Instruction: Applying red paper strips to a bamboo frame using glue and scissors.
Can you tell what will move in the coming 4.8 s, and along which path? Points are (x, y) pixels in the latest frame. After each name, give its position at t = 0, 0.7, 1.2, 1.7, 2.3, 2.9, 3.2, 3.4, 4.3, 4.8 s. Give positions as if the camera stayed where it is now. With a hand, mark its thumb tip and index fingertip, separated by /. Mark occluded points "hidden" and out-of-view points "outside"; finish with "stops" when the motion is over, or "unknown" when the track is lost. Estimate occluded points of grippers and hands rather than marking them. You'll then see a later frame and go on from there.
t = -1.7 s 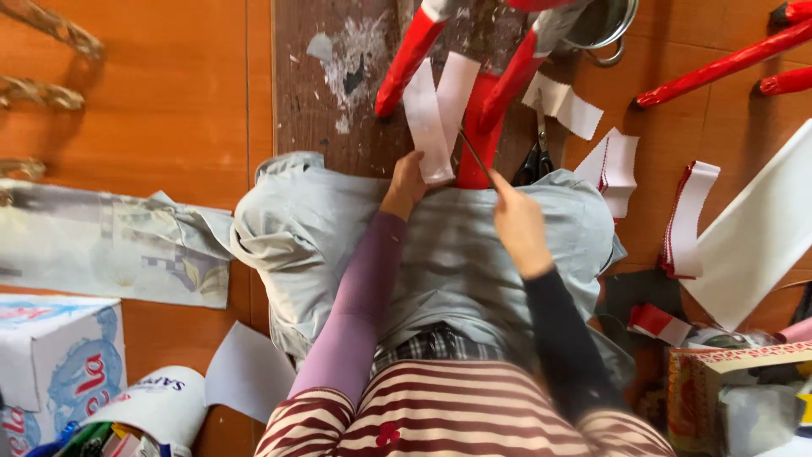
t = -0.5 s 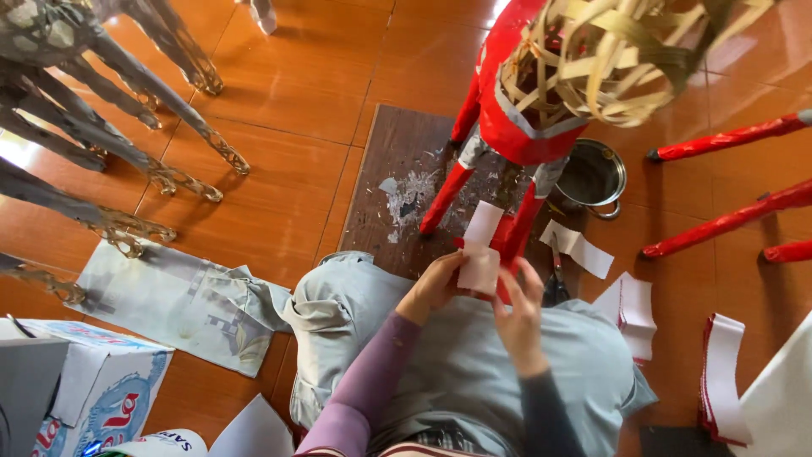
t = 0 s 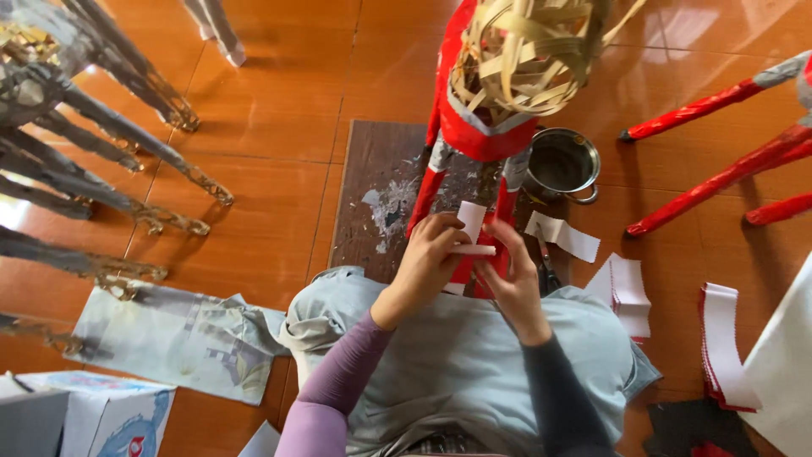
bamboo horse frame partly covered in red paper: (497, 86) (497, 86) (493, 95) (489, 105) (488, 106) (482, 118) (486, 111) stops
thin glue brush: hidden (481, 302) (481, 302) (481, 302) (481, 302) (481, 302) (481, 302) (472, 263) (465, 219) (478, 263)
red paper strip with white back: (473, 250) (448, 131) (441, 115) (440, 132) (443, 127) (439, 132) hidden hidden hidden hidden
red paper strip with white back: (469, 225) (469, 225) (469, 225) (469, 225) (469, 225) (469, 225) (469, 225) (469, 225) (459, 240) (458, 241)
left hand: (462, 252)/(465, 238) (406, 92)/(422, 90) (429, 80)/(437, 71) (432, 104)/(439, 84) (415, 71)/(425, 49) (429, 62)/(454, 51) (374, 124)/(378, 116) (414, 229)/(414, 231) (458, 268)/(460, 265) (452, 267)/(461, 268)
right hand: (477, 259)/(485, 233) (565, 113)/(562, 104) (533, 113)/(547, 88) (536, 163)/(528, 151) (516, 161)/(511, 151) (505, 180)/(498, 170) (487, 216)/(488, 206) (475, 280)/(482, 268) (479, 248)/(476, 244) (501, 295)/(492, 282)

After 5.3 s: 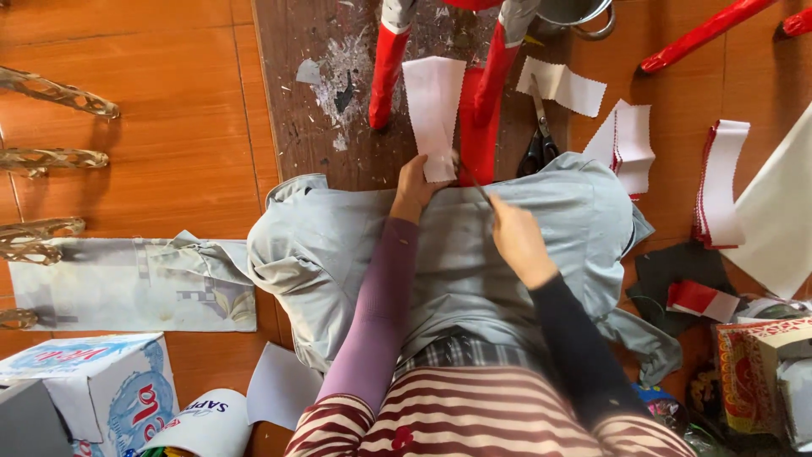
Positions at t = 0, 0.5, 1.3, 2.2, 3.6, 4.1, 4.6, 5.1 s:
bamboo horse frame partly covered in red paper: (463, 6) (463, 6) (463, 6) (463, 6) (414, 3) outside outside (424, 3)
thin glue brush: (476, 183) (433, 95) (472, 191) (457, 264) stops
red paper strip with white back: (429, 118) (437, 121) (428, 149) (419, 335) (410, 153) (435, 99) (449, 94) hidden
left hand: (423, 154)/(433, 149) (431, 158)/(442, 152) (429, 158)/(427, 145) (386, 195)/(372, 171) outside outside outside outside
right hand: (496, 215)/(486, 195) (455, 136)/(443, 111) (481, 201)/(481, 191) (507, 171)/(510, 168) outside (540, 32)/(525, 1) (525, 1)/outside outside

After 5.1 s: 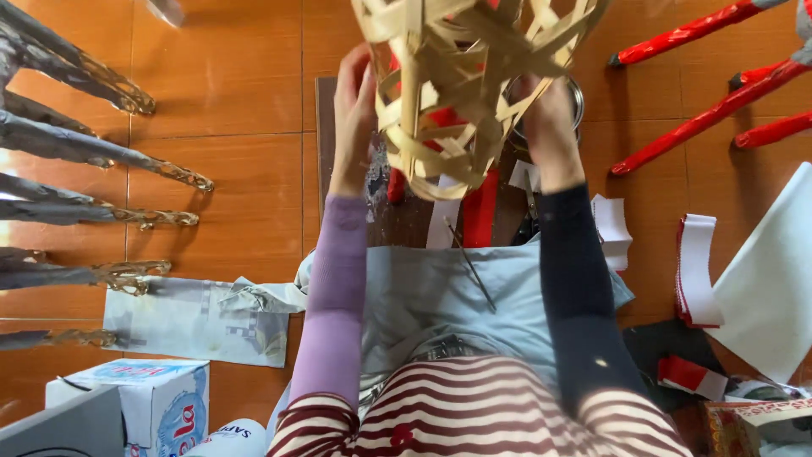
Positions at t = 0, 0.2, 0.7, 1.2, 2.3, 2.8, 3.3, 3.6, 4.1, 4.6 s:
thin glue brush: (471, 265) (471, 265) (471, 265) (473, 255) (435, 176) (432, 196) (452, 250) (458, 231) (441, 183) (459, 184)
red paper strip with white back: (443, 221) (443, 221) (443, 221) (443, 221) (408, 154) (392, 154) (390, 156) (390, 161) (406, 170) (419, 185)
left hand: (384, 66)/(387, 47) (407, 155)/(394, 121) (406, 160)/(392, 133) (431, 213)/(427, 206) (435, 220)/(424, 218) (428, 216)/(434, 214) (422, 213)/(430, 212) (425, 218)/(433, 217) (432, 228)/(439, 228) (432, 229)/(437, 228)
right hand: (522, 76)/(518, 54) (464, 165)/(476, 121) (471, 160)/(471, 139) (472, 248)/(482, 240) (455, 199)/(451, 191) (460, 224)/(454, 208) (471, 265)/(466, 261) (481, 257)/(470, 237) (453, 206)/(448, 190) (470, 211)/(467, 194)

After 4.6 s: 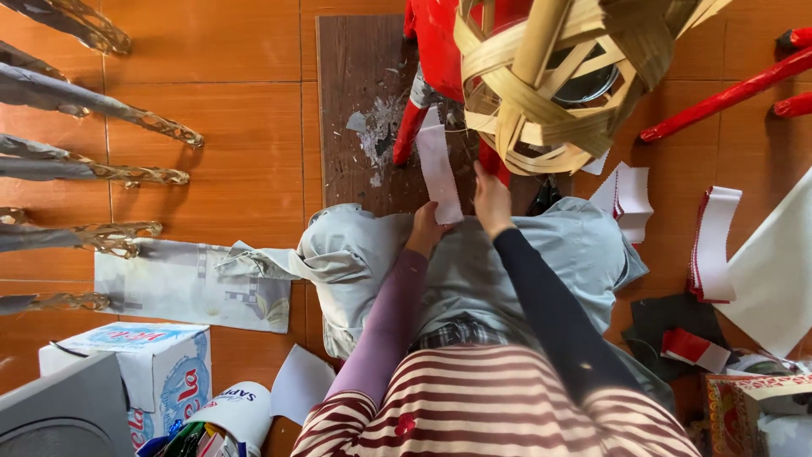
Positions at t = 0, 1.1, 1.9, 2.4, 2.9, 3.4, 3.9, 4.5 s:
bamboo horse frame partly covered in red paper: (507, 61) (507, 61) outside outside outside outside outside (471, 36)
thin glue brush: (469, 154) (475, 243) stops
red paper strip with white back: (439, 174) (469, 210) (490, 32) (490, 12) outside (498, 4) outside hidden
left hand: (434, 197)/(439, 195) (418, 181)/(410, 163) outside outside outside outside outside (353, 22)/outside
right hand: (478, 182)/(476, 163) (527, 157)/(528, 152) outside outside (535, 15)/outside outside outside (574, 63)/(573, 34)

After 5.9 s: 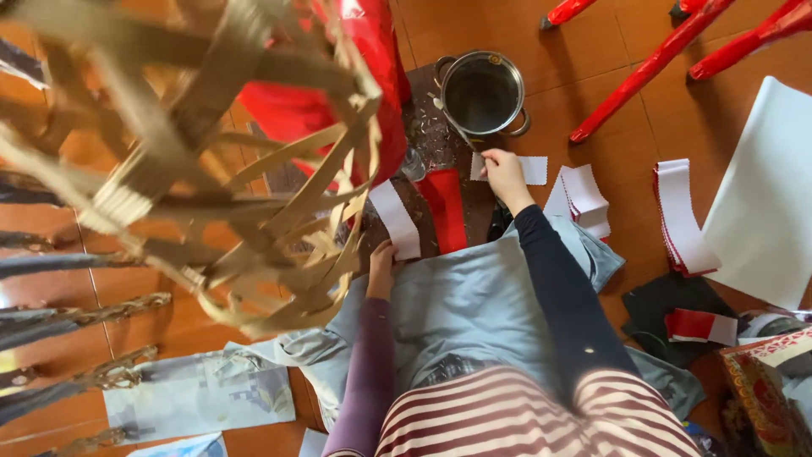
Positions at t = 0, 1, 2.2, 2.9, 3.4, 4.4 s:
thin glue brush: (462, 133) (359, 223) (376, 206) (424, 281) (466, 230) hidden
red paper strip with white back: (396, 220) (388, 226) (400, 218) (397, 236) (413, 300) (419, 291)
left hand: (396, 241)/(400, 234) (400, 236)/(407, 237) (417, 239)/(420, 230) (420, 251)/(412, 238) (410, 276)/(427, 271) (389, 302)/(404, 286)
right hand: (487, 156)/(480, 153) (414, 227)/(399, 214) (423, 223)/(409, 208) (449, 257)/(446, 241) (501, 202)/(496, 189) (446, 231)/(432, 239)

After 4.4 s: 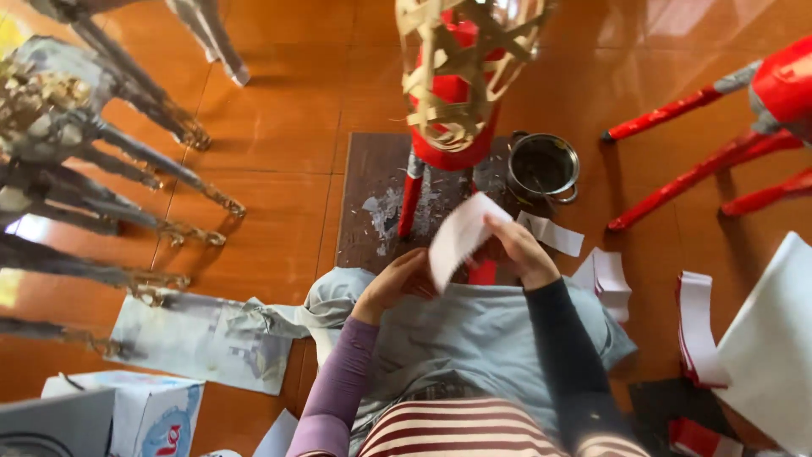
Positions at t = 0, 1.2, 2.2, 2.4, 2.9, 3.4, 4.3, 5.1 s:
bamboo horse frame partly covered in red paper: (457, 95) (455, 104) (434, 242) (427, 252) (425, 269) (426, 267) (429, 260) (423, 256)
red paper strip with white back: (463, 236) hidden (444, 333) (440, 340) (432, 350) (431, 359) (434, 348) (430, 337)
left hand: (425, 260)/(439, 258) (399, 39)/(433, 34) (403, 365)/(408, 346) (392, 356)/(404, 346) (389, 355)/(398, 346) (397, 364)/(405, 356) (438, 374)/(429, 352) (430, 361)/(410, 310)
right hand: (489, 218)/(474, 227) (548, 51)/(499, 46) (481, 377)/(466, 324) (478, 369)/(461, 329) (472, 359)/(457, 344) (477, 370)/(463, 356) (466, 353)/(464, 322) (454, 360)/(465, 315)

